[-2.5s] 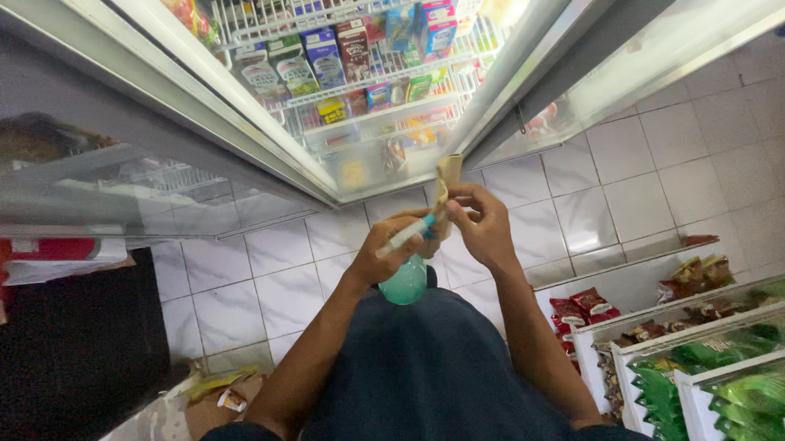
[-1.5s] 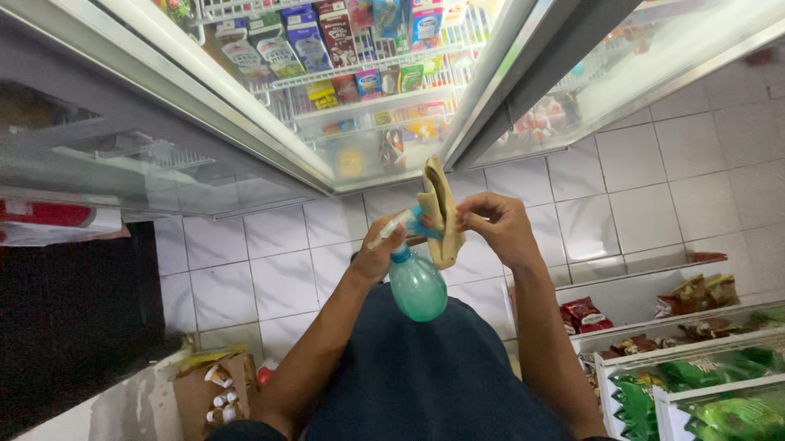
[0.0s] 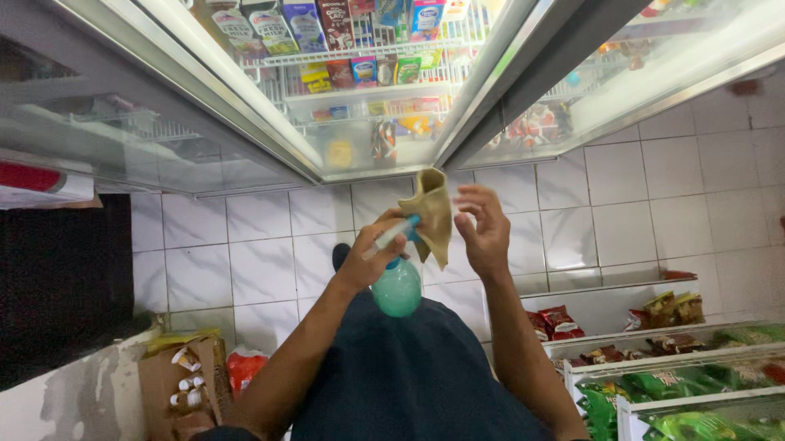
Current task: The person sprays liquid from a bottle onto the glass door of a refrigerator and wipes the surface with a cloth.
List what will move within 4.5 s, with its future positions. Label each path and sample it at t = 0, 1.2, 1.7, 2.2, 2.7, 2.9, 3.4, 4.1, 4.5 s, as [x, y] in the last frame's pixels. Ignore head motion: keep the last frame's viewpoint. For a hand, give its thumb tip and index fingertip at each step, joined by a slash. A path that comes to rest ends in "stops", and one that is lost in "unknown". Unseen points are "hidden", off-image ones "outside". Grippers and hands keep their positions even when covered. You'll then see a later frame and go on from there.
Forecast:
green spray bottle: [395, 277] [384, 274] [391, 240] [396, 198] [328, 190] [336, 178] [367, 154] [287, 172] [258, 181]
tan cloth: [429, 214] [432, 221] [464, 200] [476, 205] [437, 175] [498, 126] [440, 80] [317, 72] [298, 82]
left hand: [407, 236]/[422, 225] [386, 218]/[407, 214] [384, 187]/[397, 185] [403, 140]/[396, 149] [327, 154]/[324, 148] [339, 148]/[337, 137] [380, 148]/[379, 134] [277, 157]/[279, 145] [252, 154]/[248, 143]
right hand: [456, 210]/[457, 194] [450, 227]/[433, 201] [476, 189]/[469, 182] [486, 199]/[487, 189] [451, 167]/[450, 159] [499, 127]/[509, 114] [416, 96]/[424, 82] [292, 87]/[296, 64] [303, 95]/[272, 87]

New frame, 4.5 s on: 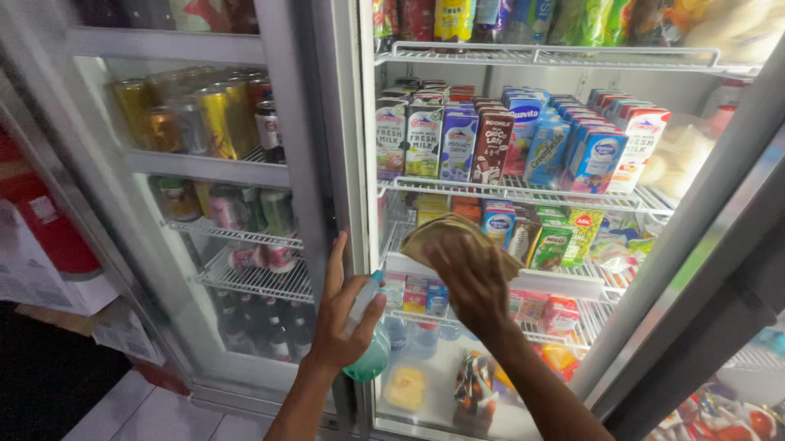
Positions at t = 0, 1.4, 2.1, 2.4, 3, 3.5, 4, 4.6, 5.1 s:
green spray bottle: [365, 341] [388, 355] [533, 399] [447, 383] [402, 393] [512, 413] [435, 407] [382, 422] outside
tan cloth: [459, 247] [420, 211] [773, 277] [577, 261] [473, 306] [742, 348] [488, 290] [459, 314] [483, 345]
left hand: [381, 295]/[379, 287] [404, 312]/[398, 299] [559, 361]/[551, 347] [468, 344]/[456, 324] [415, 356]/[409, 342] [533, 383]/[527, 363] [435, 375]/[434, 365] [384, 382]/[381, 371] [461, 417]/[455, 400]
right hand: [456, 267]/[431, 242] [410, 241]/[382, 217] [718, 295]/[732, 266] [540, 276]/[547, 252] [464, 325]/[443, 311] [683, 357]/[721, 339] [462, 317]/[463, 289] [437, 338]/[436, 313] [475, 366]/[466, 350]

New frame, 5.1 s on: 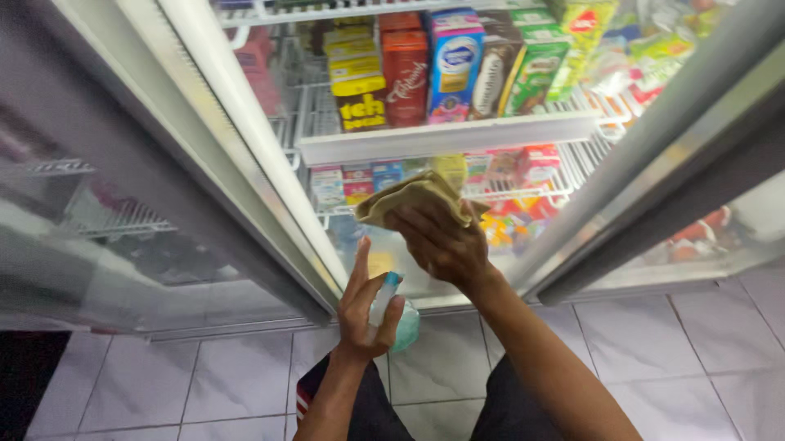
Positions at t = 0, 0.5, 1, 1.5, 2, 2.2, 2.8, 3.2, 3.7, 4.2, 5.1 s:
green spray bottle: [397, 317] [478, 309] [528, 261] [374, 274] [373, 275] [459, 263] [439, 278] [327, 297] [369, 307] [490, 296] [347, 318]
tan cloth: [417, 203] [637, 207] [684, 207] [486, 116] [363, 170] [473, 140] [679, 105] [344, 120] [406, 200] [651, 180] [380, 209]
left hand: [401, 292]/[394, 273] [489, 268]/[488, 257] [554, 203]/[545, 204] [349, 243]/[352, 221] [361, 248]/[354, 226] [464, 237]/[454, 213] [451, 251]/[443, 230] [310, 274]/[309, 256] [374, 282]/[366, 264] [507, 275]/[503, 257] [336, 298]/[333, 281]
right hand: [411, 230]/[397, 216] [585, 226]/[624, 202] [692, 232]/[696, 207] [415, 149]/[472, 93] [359, 201]/[327, 176] [461, 174]/[448, 143] [592, 127]/[664, 86] [315, 169]/[293, 130] [400, 220]/[378, 204] [602, 208]/[629, 179] [350, 245]/[336, 220]

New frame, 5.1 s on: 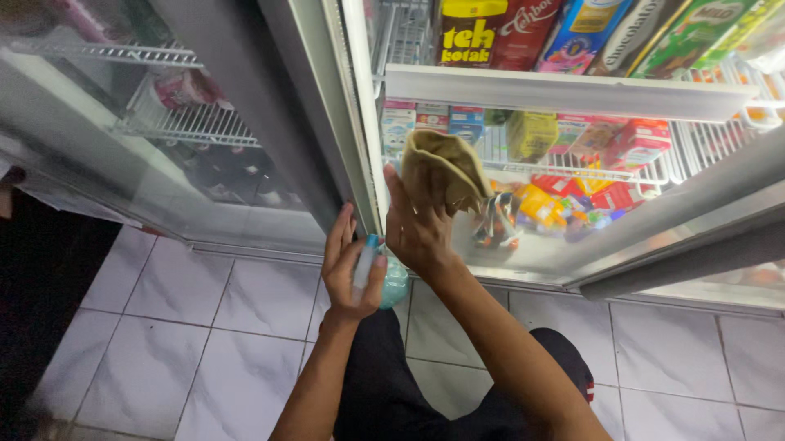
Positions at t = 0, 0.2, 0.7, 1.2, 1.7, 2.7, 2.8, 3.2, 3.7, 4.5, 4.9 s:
green spray bottle: [385, 277] [382, 277] [376, 287] [477, 283] [561, 299] [399, 285] [424, 289] [500, 294] [438, 299] [378, 289] [415, 296]
tan cloth: [443, 169] [426, 169] [407, 209] [605, 220] [708, 251] [413, 215] [435, 220] [644, 241] [544, 230] [463, 210] [438, 234]
left hand: [378, 255]/[377, 236] [377, 249]/[375, 231] [380, 259]/[375, 243] [492, 268]/[484, 250] [604, 270]/[598, 260] [399, 269]/[395, 250] [431, 276]/[423, 257] [513, 278]/[505, 259] [442, 280]/[437, 264] [375, 262]/[375, 252] [411, 278]/[409, 265]
right hand: [401, 201]/[394, 172] [394, 196]/[389, 173] [404, 220]/[376, 206] [575, 227]/[606, 201] [697, 257]/[752, 237] [399, 235]/[383, 212] [430, 233]/[415, 214] [610, 243]/[650, 228] [492, 231]/[550, 225] [451, 226]/[445, 203] [431, 248]/[405, 232]

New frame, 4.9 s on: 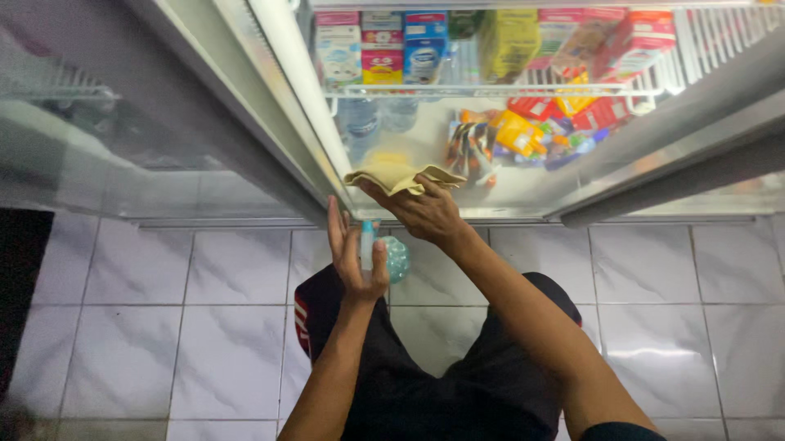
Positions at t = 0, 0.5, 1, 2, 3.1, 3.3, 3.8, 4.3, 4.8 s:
green spray bottle: [384, 256] [479, 262] [385, 261] [492, 258] hidden hidden hidden hidden hidden
tan cloth: [404, 183] [651, 179] [492, 185] [607, 205] hidden hidden hidden hidden hidden
left hand: [376, 239]/[374, 223] [491, 245]/[484, 228] [384, 245]/[379, 230] [506, 236]/[499, 221] unknown
right hand: [399, 199]/[366, 185] [603, 191]/[631, 166] [457, 193]/[477, 171] [587, 215]/[608, 192] unknown

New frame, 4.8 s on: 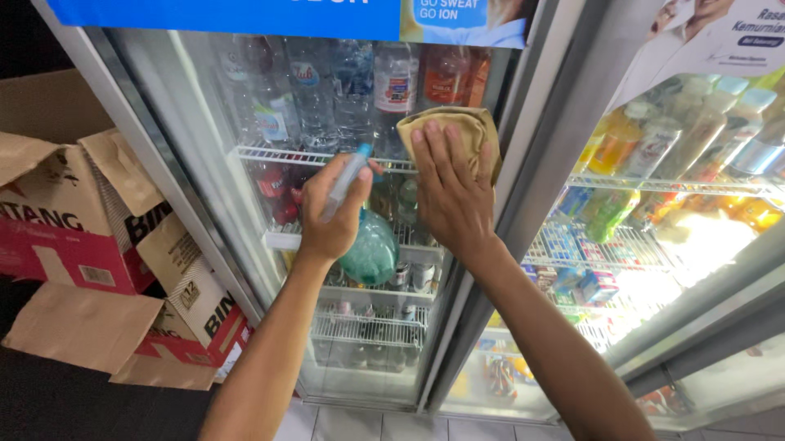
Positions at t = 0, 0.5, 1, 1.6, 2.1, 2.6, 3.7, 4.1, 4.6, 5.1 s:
green spray bottle: [364, 235] [275, 240] [136, 247] [230, 241] [397, 253] [198, 249] [128, 274] [214, 274] [378, 275] [287, 294]
tan cloth: [451, 143] [405, 117] [145, 119] [422, 114] [557, 155] [336, 123] [136, 122] [249, 114] [496, 111] [408, 135]
left hand: [367, 172]/[377, 175] [266, 169]/[285, 171] [95, 183]/[126, 180] [229, 157]/[251, 169] [446, 175]/[441, 184] [181, 196]/[208, 183] [103, 230]/[145, 215] [234, 222]/[255, 216] [450, 229]/[450, 214] [343, 242]/[347, 234]
right hand: [424, 174]/[420, 132] [355, 126]/[367, 72] [112, 163]/[78, 105] [412, 151]/[386, 106] [533, 187]/[566, 137] [313, 137]/[307, 90] [135, 159]/[76, 111] [239, 162]/[200, 107] [455, 139]/[467, 98] [372, 150]/[381, 111]

